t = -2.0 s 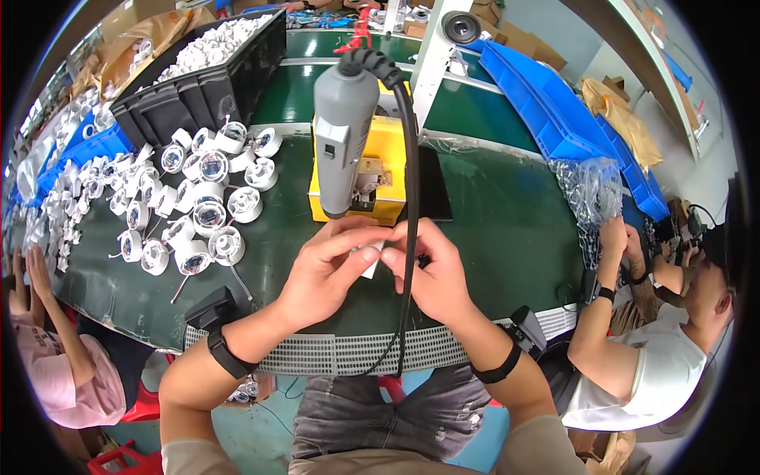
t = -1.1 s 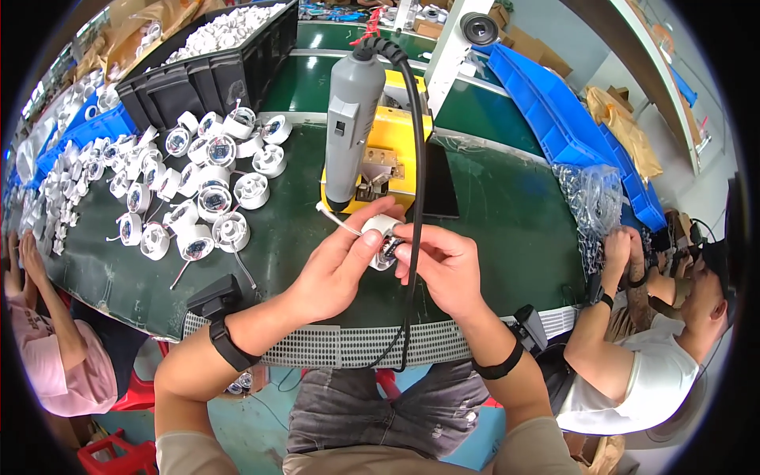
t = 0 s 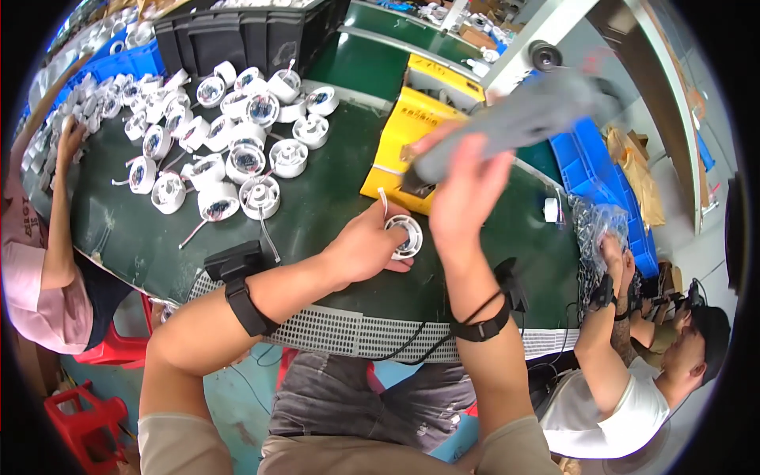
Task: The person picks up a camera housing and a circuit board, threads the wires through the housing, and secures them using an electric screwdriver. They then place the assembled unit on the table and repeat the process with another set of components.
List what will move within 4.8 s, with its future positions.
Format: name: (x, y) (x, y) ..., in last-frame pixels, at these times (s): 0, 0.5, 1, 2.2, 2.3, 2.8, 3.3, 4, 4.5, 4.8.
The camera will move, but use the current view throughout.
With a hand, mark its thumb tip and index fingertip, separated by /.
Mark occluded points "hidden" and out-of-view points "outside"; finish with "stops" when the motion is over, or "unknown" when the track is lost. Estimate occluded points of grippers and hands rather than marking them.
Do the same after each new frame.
gray electric screwdriver: (511, 125) (532, 125) (527, 118) (518, 174) (516, 174) (503, 170) (474, 158) (443, 130) stops
white camera housing with wired circuit board: (401, 237) (404, 239) (401, 236) (396, 227) (396, 227) (394, 229) (325, 189) (243, 156) stops
white camera housing with wired circuit board: (551, 210) (551, 210) (551, 210) (551, 210) (551, 210) (551, 210) (551, 210) (518, 191) (408, 244) (410, 256)
left hand: (409, 232)/(411, 222) (409, 233)/(409, 224) (407, 230)/(408, 222) (401, 220)/(411, 211) (401, 221)/(411, 212) (398, 222)/(408, 213) (318, 186)/(325, 169) (371, 196)/(374, 199) (420, 278)/(437, 215) (425, 293)/(440, 233)
right hand: (479, 135)/(487, 97) (524, 113)/(514, 93) (516, 108)/(506, 88) (517, 172)/(492, 137) (510, 176)/(489, 139) (487, 180)/(471, 143) (502, 196)/(484, 155) (516, 208)/(533, 192) (419, 279)/(429, 244) (447, 271)/(450, 259)

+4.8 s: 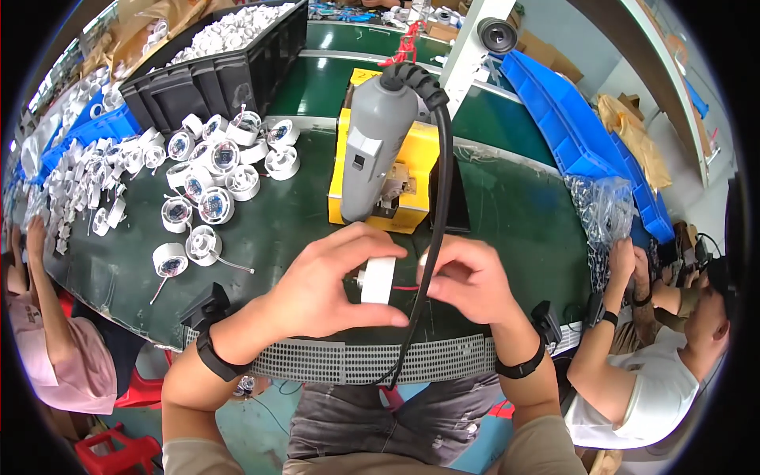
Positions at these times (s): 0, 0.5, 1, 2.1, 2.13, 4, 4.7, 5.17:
gray electric screwdriver: (373, 145) (373, 145) (373, 145) (373, 145) (373, 145) (477, 112) (475, 119) (478, 152)
white camera housing with wired circuit board: (378, 280) (372, 281) (379, 263) (397, 272) (399, 272) (379, 249) stops
left hand: (398, 317)/(403, 253) (363, 221)/(397, 261) (368, 232)/(397, 239) (397, 266)/(415, 221) (399, 267)/(415, 222) (375, 242)/(382, 231) stops
right hand: (421, 290)/(423, 277) (400, 305)/(413, 299) (409, 287)/(423, 264) (402, 278)/(410, 252) (402, 277)/(410, 249) (437, 112)/(448, 88) (434, 122)/(442, 101) unknown

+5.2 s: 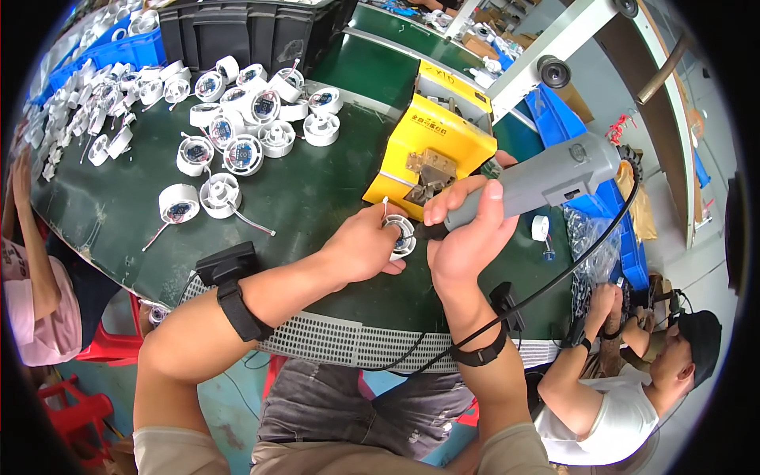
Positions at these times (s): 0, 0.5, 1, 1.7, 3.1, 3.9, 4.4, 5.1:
gray electric screwdriver: (534, 168) (528, 201) (522, 193) (512, 183) (467, 146) stops
white camera housing with wired circuit board: (540, 228) (540, 228) (540, 228) (540, 228) (411, 252) (407, 262) (420, 249) (428, 266)
left hand: (398, 226)/(404, 224) (397, 222)/(405, 224) (395, 220)/(405, 224) (397, 225)/(403, 223) (426, 257)/(432, 231) (423, 230)/(431, 245) (431, 233)/(440, 214) (444, 253)/(449, 237)

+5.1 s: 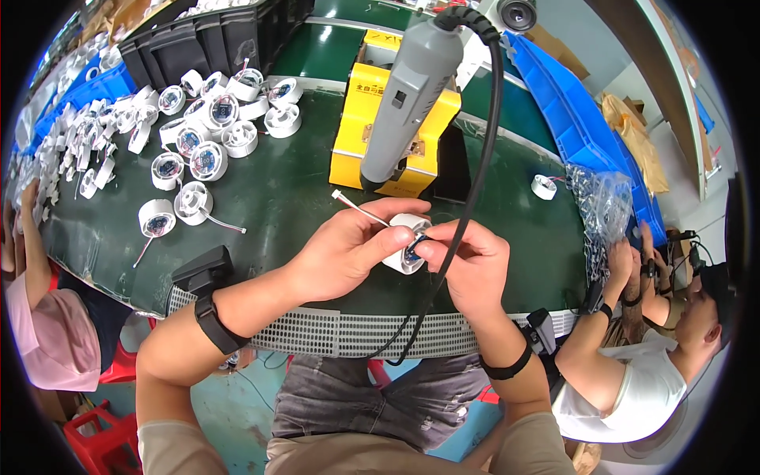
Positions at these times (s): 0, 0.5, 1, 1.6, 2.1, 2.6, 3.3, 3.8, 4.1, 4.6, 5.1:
gray electric screwdriver: (407, 104) (407, 104) (411, 104) (495, 73) (499, 107) (499, 137) (497, 72) (493, 70) (493, 119) (471, 125) (465, 134)
white camera housing with wired circuit board: (407, 243) (404, 237) (381, 235) (381, 228) (366, 214) stops
left hand: (410, 227)/(424, 209) (416, 239)/(420, 205) (395, 234)/(403, 214) (394, 228)/(402, 211) (376, 210)/(386, 199) (375, 208)/(386, 195) (376, 216)/(386, 205) (373, 211)/(383, 202) stops
right hand: (418, 252)/(428, 234) (418, 239)/(429, 217) (370, 154)/(409, 103) (476, 66)/(475, 50) (472, 104)/(461, 86) (481, 133)/(471, 101) (466, 64)/(469, 54) (456, 66)/(457, 56) (470, 114)/(459, 91) (439, 128)/(436, 102) (415, 157)/(415, 121)

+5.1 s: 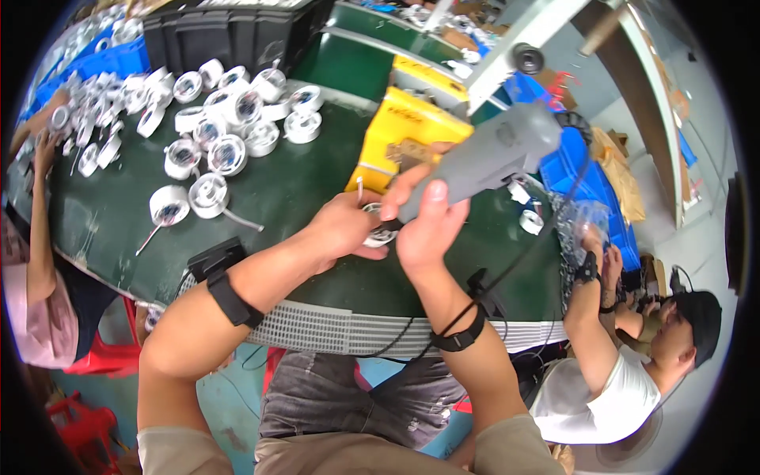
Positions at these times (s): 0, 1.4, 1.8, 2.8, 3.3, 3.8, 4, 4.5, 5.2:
gray electric screwdriver: (477, 164) (422, 130) (422, 130) (422, 130) (422, 130) (422, 130) (408, 113) (514, 118) (504, 158)
white camera housing with wired circuit board: (518, 191) (402, 242) (398, 241) (411, 241) (415, 245) (391, 241) (369, 249) (378, 232) (375, 222)
left hand: (379, 217)/(388, 213) (410, 267)/(427, 227) (395, 195)/(418, 224) (408, 227)/(423, 217) (409, 235)/(429, 211) (393, 235)/(397, 219) (379, 226)/(383, 216) (382, 228)/(386, 219) (376, 214)/(383, 208)
right hand: (438, 179)/(433, 147) (433, 246)/(415, 235) (417, 267)/(424, 266) (439, 243)/(429, 230) (419, 250)/(429, 235) (404, 192)/(438, 159) (369, 154)/(417, 117) (471, 106)/(481, 93) (454, 152)/(463, 130)

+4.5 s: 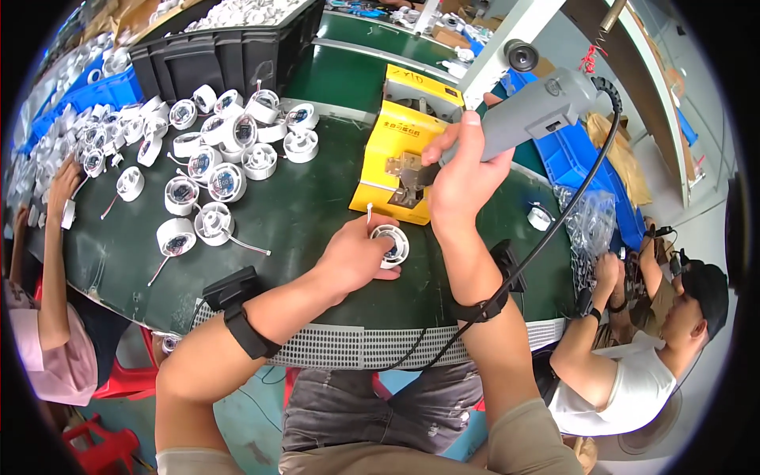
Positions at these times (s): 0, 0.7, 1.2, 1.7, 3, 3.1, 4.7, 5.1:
gray electric screwdriver: (517, 121) (509, 164) (485, 164) (425, 150) stops
white camera housing with wired circuit board: (388, 245) (385, 235) (382, 236) (258, 173) (237, 154) stops
white camera housing with wired circuit board: (539, 217) (539, 217) (539, 217) (539, 217) (407, 270) (407, 269) (408, 243) (411, 245)
left hand: (391, 240)/(395, 230) (385, 227)/(392, 219) (384, 227)/(391, 222) (264, 176)/(251, 154) (421, 267)/(434, 255) (421, 274)/(434, 248) (405, 236)/(424, 223) (410, 248)/(424, 214)
right hand: (472, 114)/(481, 97) (458, 163)/(465, 138) (433, 174)/(441, 152) (497, 188)/(507, 166) (444, 264)/(443, 257) (447, 262)/(444, 259) (453, 255)/(464, 245) (444, 264)/(441, 248)

